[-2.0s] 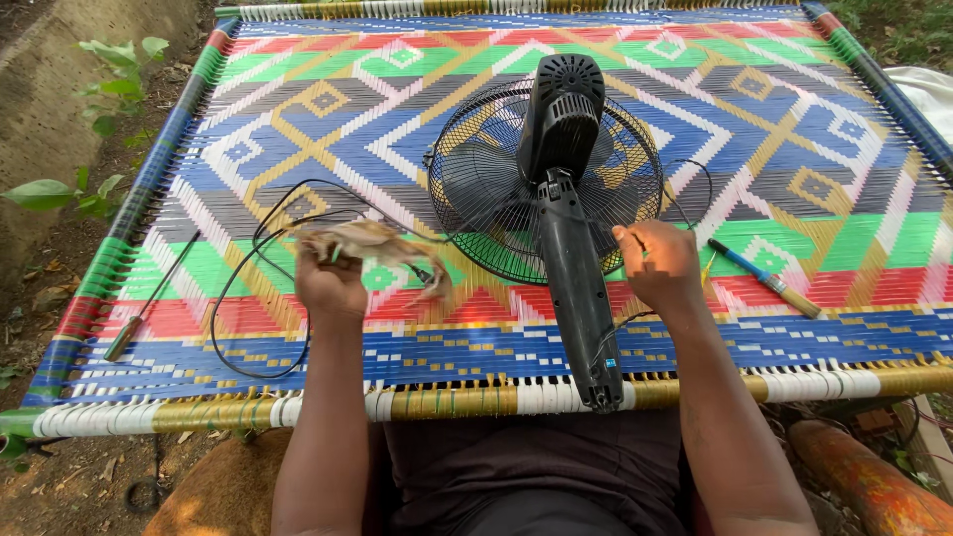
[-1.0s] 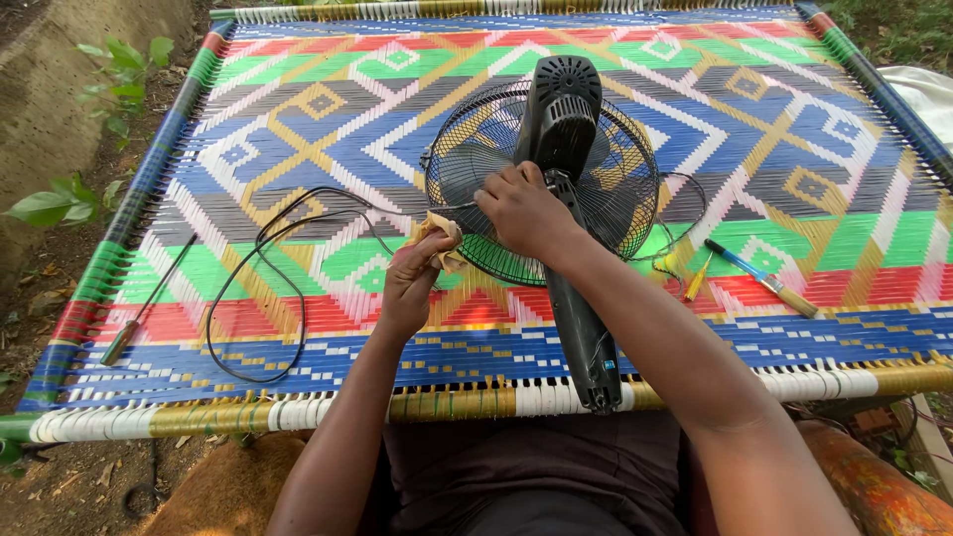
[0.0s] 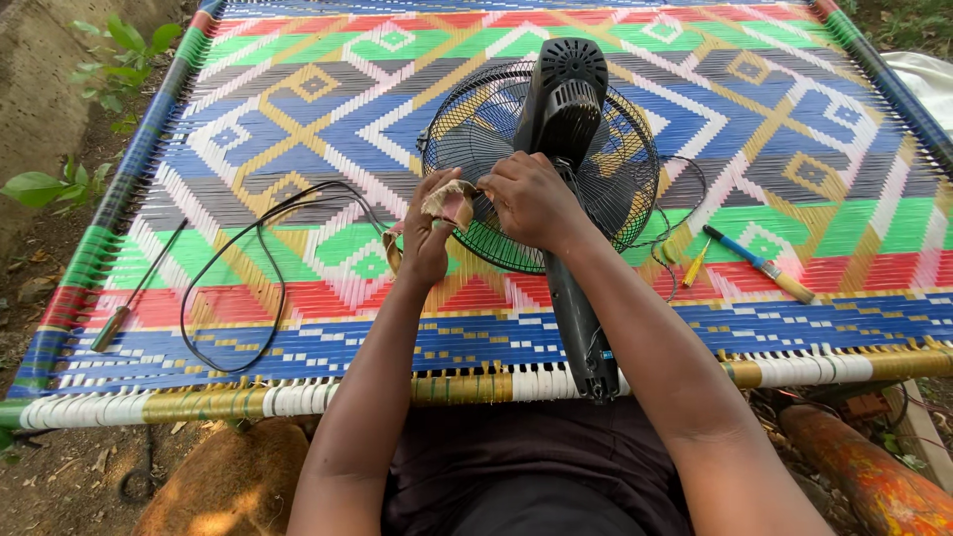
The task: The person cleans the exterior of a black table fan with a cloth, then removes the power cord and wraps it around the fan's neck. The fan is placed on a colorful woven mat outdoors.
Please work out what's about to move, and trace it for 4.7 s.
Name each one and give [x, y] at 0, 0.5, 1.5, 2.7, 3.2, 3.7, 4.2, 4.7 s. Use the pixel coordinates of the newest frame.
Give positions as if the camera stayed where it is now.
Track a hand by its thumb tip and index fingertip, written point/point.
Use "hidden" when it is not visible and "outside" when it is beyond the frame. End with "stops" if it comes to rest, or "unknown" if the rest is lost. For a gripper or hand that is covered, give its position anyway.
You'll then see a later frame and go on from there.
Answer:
beige cleaning cloth: [448, 203] [480, 239] [440, 219] [404, 221] [426, 219] [452, 224] [406, 219] [462, 220]
black power cord with plug: [265, 220] [263, 223] [280, 216] [310, 209] [324, 214] [350, 203] [441, 180] [463, 201]
left hand: [457, 209]/[458, 175] [473, 216]/[470, 194] [432, 199]/[429, 191] [398, 198]/[396, 193] [419, 200]/[416, 194] [444, 201]/[442, 192] [395, 193]/[390, 191] [471, 209]/[460, 202]
right hand: [492, 195]/[484, 182] [491, 193]/[484, 187] [492, 185]/[486, 153] [534, 135]/[537, 134] [516, 178]/[513, 127] [491, 201]/[474, 181] [497, 175]/[492, 158] [476, 212]/[471, 194]

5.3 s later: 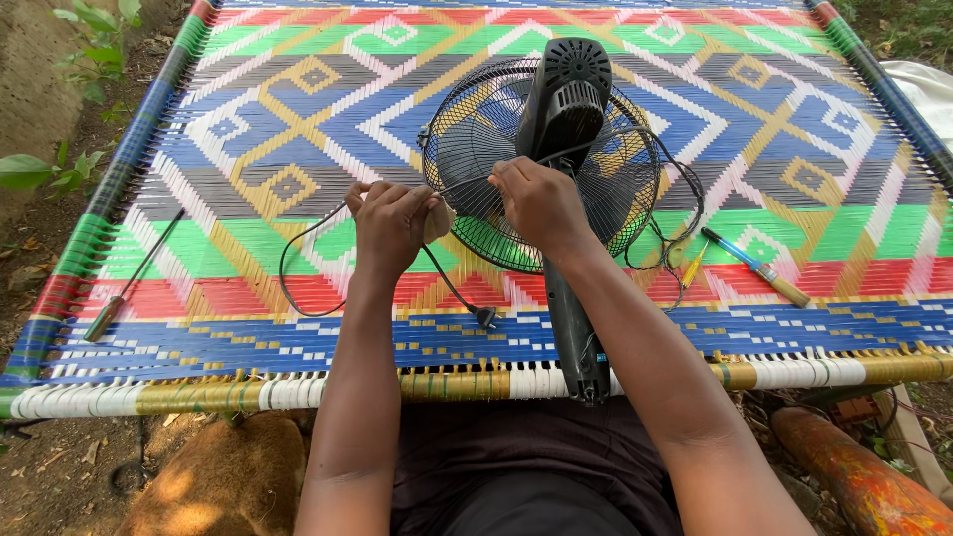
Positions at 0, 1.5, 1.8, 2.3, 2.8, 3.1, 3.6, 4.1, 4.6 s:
beige cleaning cloth: [436, 220] [452, 220] [455, 223] [414, 213] [393, 212] [451, 217] [451, 219] [387, 214] [445, 212]
black power cord with plug: [465, 183] [468, 194] [472, 198] [470, 170] [468, 162] [548, 147] [560, 139] [505, 182] [539, 126]
left hand: [432, 198]/[431, 191] [454, 205]/[445, 198] [457, 210]/[446, 206] [408, 198]/[408, 195] [388, 194]/[384, 190] [448, 206]/[442, 195] [438, 200]/[438, 189] [381, 202]/[383, 196] [434, 200]/[432, 187]
right hand: [492, 181]/[496, 170] [495, 196]/[485, 181] [495, 195]/[487, 181] [521, 155]/[521, 145] [527, 146]/[529, 135] [484, 206]/[477, 169] [505, 175]/[500, 153] [543, 173]/[537, 124] [491, 218]/[481, 152]

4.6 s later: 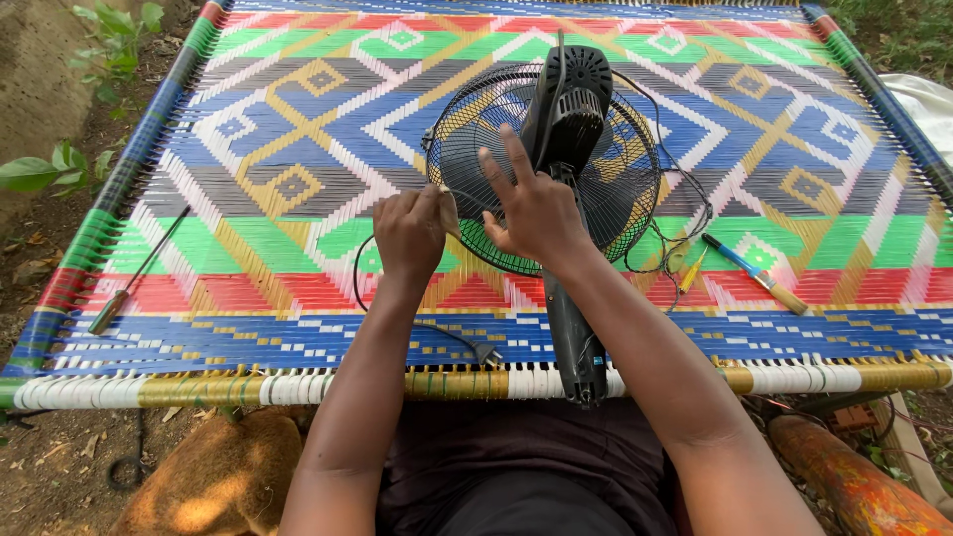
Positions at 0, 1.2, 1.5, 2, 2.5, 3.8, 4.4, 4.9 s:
beige cleaning cloth: [448, 211] [427, 217] [380, 217] [467, 237] [468, 231] [380, 188] [445, 202] [446, 192]
black power cord with plug: [543, 127] [535, 119] [533, 118] [546, 138] [508, 137] [377, 112] [370, 96] [364, 95]
left hand: [437, 199]/[436, 186] [416, 191]/[414, 186] [369, 185]/[365, 182] [463, 216]/[462, 203] [459, 209]/[459, 201] [364, 189]/[372, 179] [443, 199]/[446, 200] [443, 203]/[451, 201]
right hand: [494, 217]/[486, 151] [530, 152]/[541, 153] [541, 144]/[549, 147] [481, 212]/[469, 181] [496, 181]/[500, 168] [469, 225]/[483, 195] [475, 236]/[487, 196] [480, 226]/[486, 199]

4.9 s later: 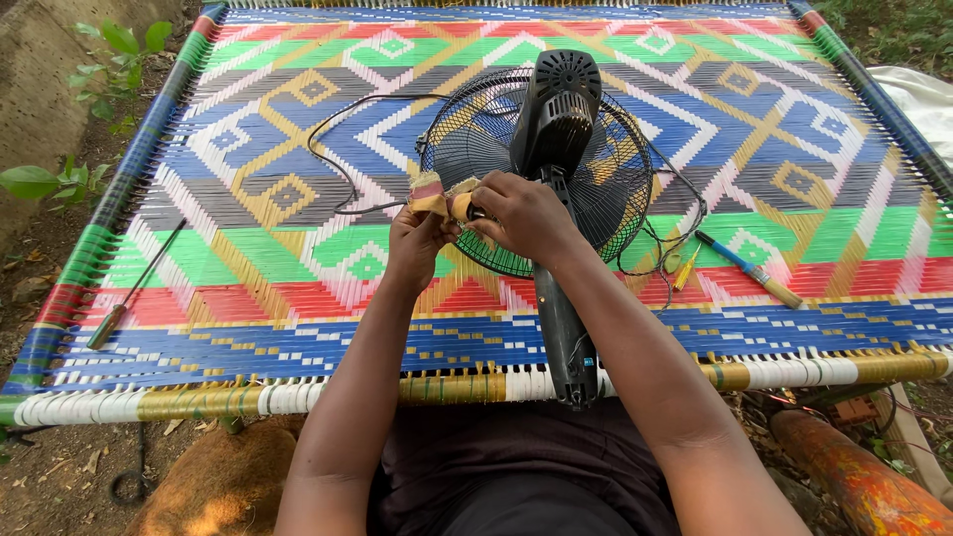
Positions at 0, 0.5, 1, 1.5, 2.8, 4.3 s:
beige cleaning cloth: [439, 197] [438, 197] [399, 190] [464, 214] [470, 227] [377, 196]
black power cord with plug: [354, 104] [350, 109] [349, 103] [354, 105] [350, 107] [350, 136]
left hand: [436, 208]/[445, 206] [403, 198]/[408, 209] [399, 197]/[398, 199] [473, 226]/[463, 206] [467, 232]/[474, 216] [371, 201]/[367, 200]
right hand: [473, 229]/[478, 202] [490, 187]/[495, 184] [485, 197]/[488, 193] [484, 211]/[484, 202] [478, 209]/[486, 205] [524, 162]/[528, 169]

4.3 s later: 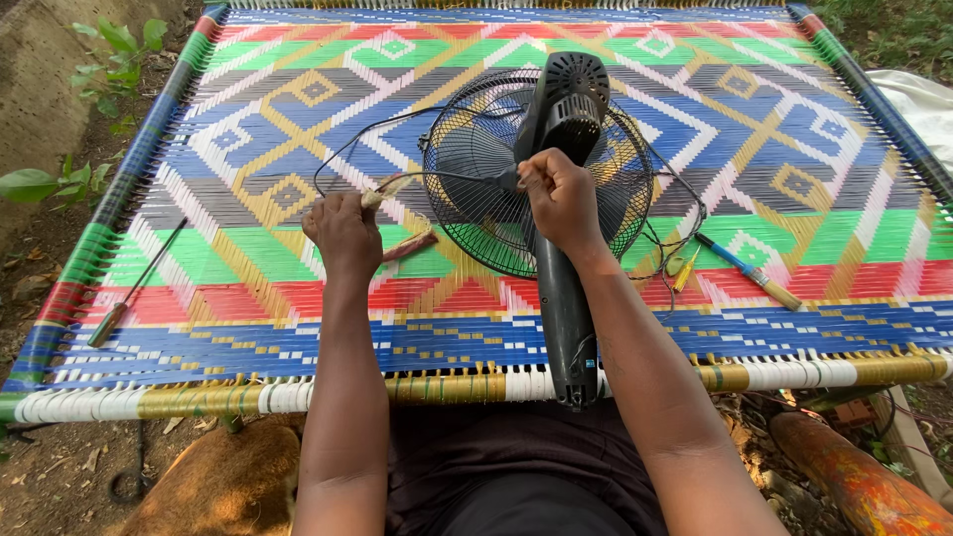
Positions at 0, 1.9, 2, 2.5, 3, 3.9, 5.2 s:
beige cleaning cloth: [378, 198] [411, 193] [408, 198] [413, 200] [415, 225] [412, 212] [390, 149]
black power cord with plug: [351, 138] [369, 136] [366, 144] [363, 142] [452, 249] [514, 191] [469, 252]
left hand: [372, 204]/[368, 203] [407, 195]/[400, 209] [407, 195]/[400, 209] [407, 203]/[409, 199] [402, 204]/[399, 208] [405, 215]/[399, 221] [382, 146]/[385, 131]

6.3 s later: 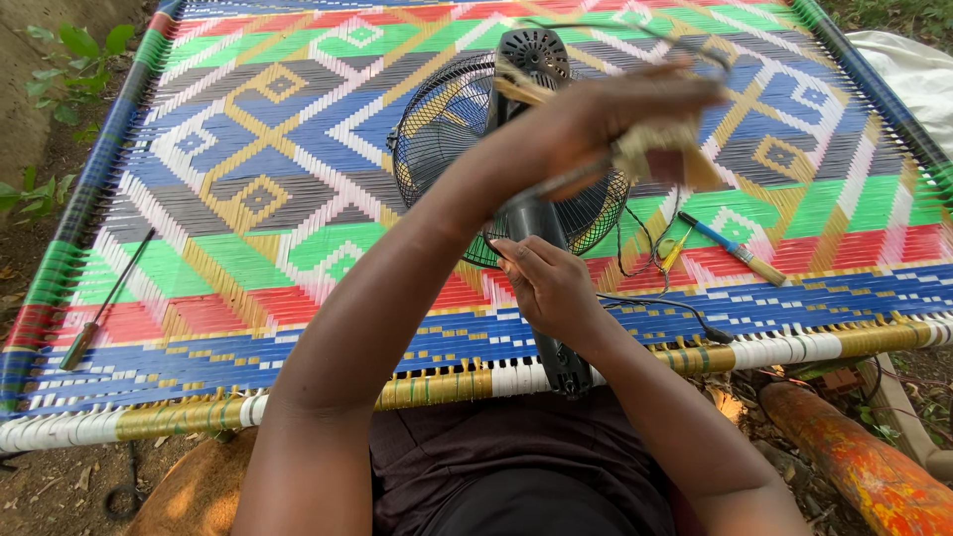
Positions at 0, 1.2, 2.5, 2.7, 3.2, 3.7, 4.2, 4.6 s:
beige cleaning cloth: [655, 152] [616, 131] [436, 326] [468, 352] [458, 285] [391, 319] [295, 338] [283, 336]
black power cord with plug: [573, 174] [513, 256] [474, 258] [484, 273] [500, 224] [547, 226] [566, 180] [546, 203]
left hand: [652, 124]/[709, 88] [545, 213]/[575, 166] [429, 334]/[413, 332] [453, 345]/[442, 334] [472, 247]/[462, 242] [377, 302]/[370, 273] [265, 314]/[266, 293] [254, 299]/[261, 283]
right hand: [508, 264]/[496, 245] [596, 41]/outside [491, 376]/[480, 299] [485, 333]/[470, 311] [522, 228]/[520, 216] [699, 175]/[712, 166] [845, 104]/[850, 103] [791, 148]/[790, 151]

